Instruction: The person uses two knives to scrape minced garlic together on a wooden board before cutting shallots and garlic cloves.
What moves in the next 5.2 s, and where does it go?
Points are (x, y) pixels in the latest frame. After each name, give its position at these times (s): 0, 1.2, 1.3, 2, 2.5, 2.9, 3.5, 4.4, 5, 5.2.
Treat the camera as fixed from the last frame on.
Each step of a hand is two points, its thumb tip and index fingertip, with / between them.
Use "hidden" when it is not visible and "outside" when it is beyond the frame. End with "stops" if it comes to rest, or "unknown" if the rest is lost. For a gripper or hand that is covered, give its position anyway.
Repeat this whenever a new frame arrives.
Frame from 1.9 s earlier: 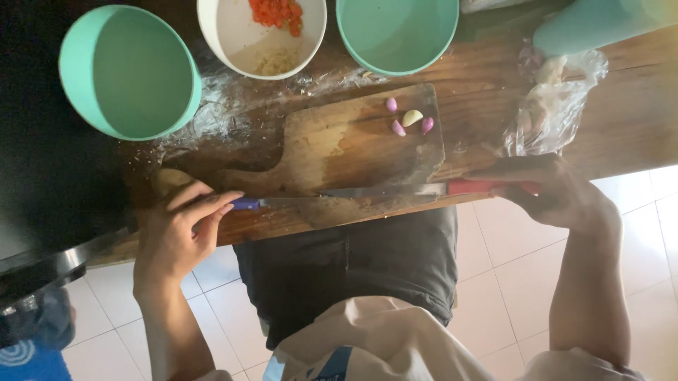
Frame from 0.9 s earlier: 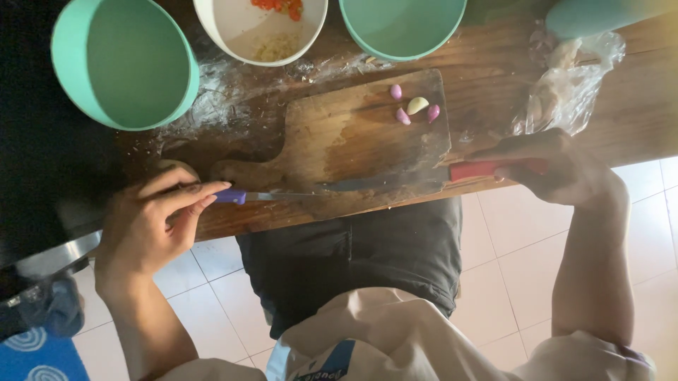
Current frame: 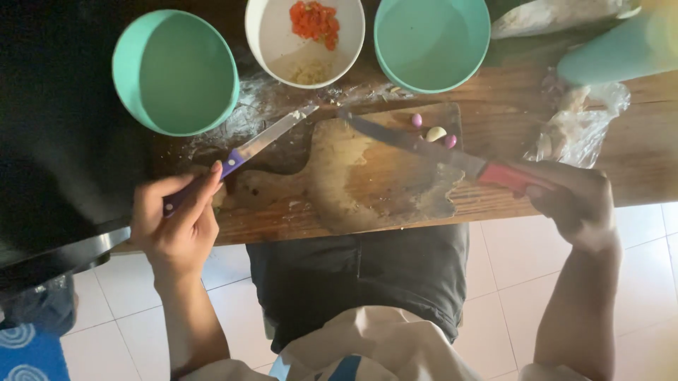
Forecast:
small purple-handled knife: (243, 155) (244, 114) (239, 111) (288, 133) (323, 149) (272, 120) (297, 131) (266, 130) (262, 118) (258, 127)
large red-handled knife: (450, 157) (394, 128) (398, 129) (385, 128) (394, 129) (399, 135) (394, 132) (394, 124) (369, 156) (388, 133)
left hand: (212, 181)/(215, 169) (225, 149)/(224, 132) (218, 145)/(218, 127) (261, 172)/(256, 155) (301, 185)/(295, 169) (254, 167)/(262, 144) (272, 180)/(288, 155) (254, 168)/(254, 154) (240, 157)/(237, 142) (235, 163)/(235, 150)
right hand: (533, 187)/(520, 161) (469, 167)/(456, 141) (475, 168)/(460, 142) (462, 188)/(434, 175) (462, 187)/(438, 164) (465, 195)/(443, 174) (474, 191)/(441, 171) (451, 188)/(448, 152) (435, 208)/(431, 178) (436, 193)/(439, 158)

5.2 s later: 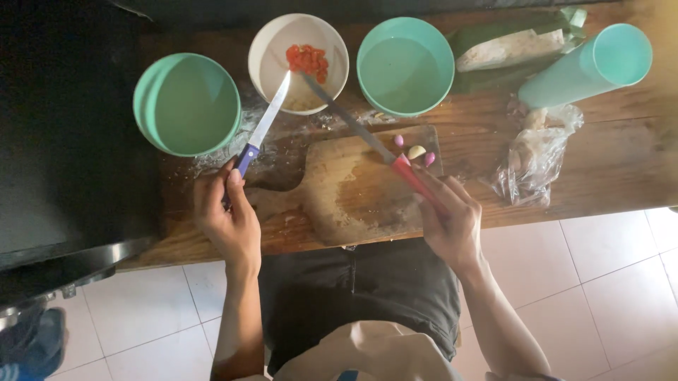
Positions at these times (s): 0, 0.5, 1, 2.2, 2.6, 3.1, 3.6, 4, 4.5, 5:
small purple-handled knife: (255, 141) (223, 141) (216, 147) (329, 148) (342, 143) (335, 145) stops
large red-handled knife: (374, 143) (412, 135) (546, 162) (455, 206) (469, 205) (494, 205) (462, 210) (409, 231) (402, 249) (397, 244)
peeled garlic clove: (416, 151) (416, 151) (416, 151) (416, 151) (416, 151) (427, 150) (374, 191) (357, 199) (354, 199) (332, 196)
left hand: (235, 173)/(234, 161) (205, 177)/(206, 165) (257, 199)/(252, 176) (301, 161)/(312, 147) (325, 149)/(333, 134) (434, 153)/(436, 139) (375, 198)/(379, 188) (357, 203)/(357, 195) (356, 202)/(351, 196) (335, 198)/(332, 191)
right hand: (422, 197)/(421, 164) (471, 204)/(479, 178) (560, 263)/(557, 231) (502, 267)/(500, 244) (514, 269)/(511, 248) (534, 277)/(530, 255) (485, 295)/(481, 255) (439, 301)/(435, 272) (424, 312)/(426, 284) (421, 309)/(415, 274)

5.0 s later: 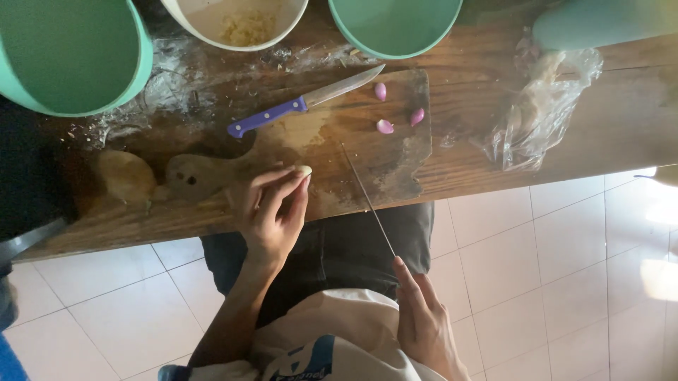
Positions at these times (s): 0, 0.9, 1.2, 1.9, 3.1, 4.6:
large red-handled knife: (379, 223) (374, 220) (341, 231) (367, 224) (409, 217) (580, 204)
peeled garlic clove: (303, 170) (233, 186) (235, 191) (245, 196) (333, 168) (358, 167)
left hand: (307, 176)/(303, 170) (235, 188)/(220, 193) (238, 195)/(223, 201) (249, 197)/(238, 204) (338, 178)/(334, 168) outside
right hand: (403, 294)/(399, 259) (398, 288)/(393, 253) (382, 298)/(373, 263) (401, 287)/(392, 251) (430, 288)/(439, 257) (504, 259)/(514, 246)

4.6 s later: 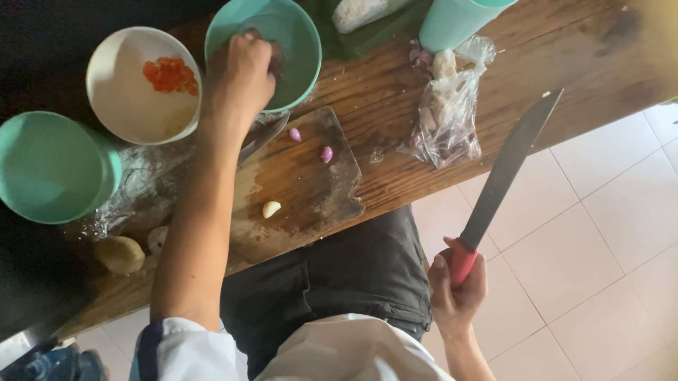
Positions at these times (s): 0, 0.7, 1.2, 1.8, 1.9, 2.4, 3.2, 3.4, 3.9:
large red-handled knife: (498, 185) (492, 182) (490, 179) (485, 174) (479, 177) (475, 179) (457, 174) (447, 177) (420, 178)
peeled purple shallot: hidden hidden (283, 42) (294, 50) (330, 89) (335, 106) (344, 129) stops
left hand: (272, 68)/(278, 64) (294, 56)/(297, 49) (292, 60)/(286, 53) (301, 55)/(290, 50) (332, 88)/(325, 83) (325, 141)/(335, 115) (211, 169)/(209, 179) (179, 191)/(179, 196) (247, 208)/(240, 196)
right hand: (440, 258)/(450, 243) (438, 259)/(447, 243) (437, 255)/(448, 238) (431, 253)/(441, 237) (430, 252)/(440, 235) (430, 252)/(440, 235) (420, 254)/(429, 237) (413, 255)/(422, 238) (393, 264)/(402, 244)

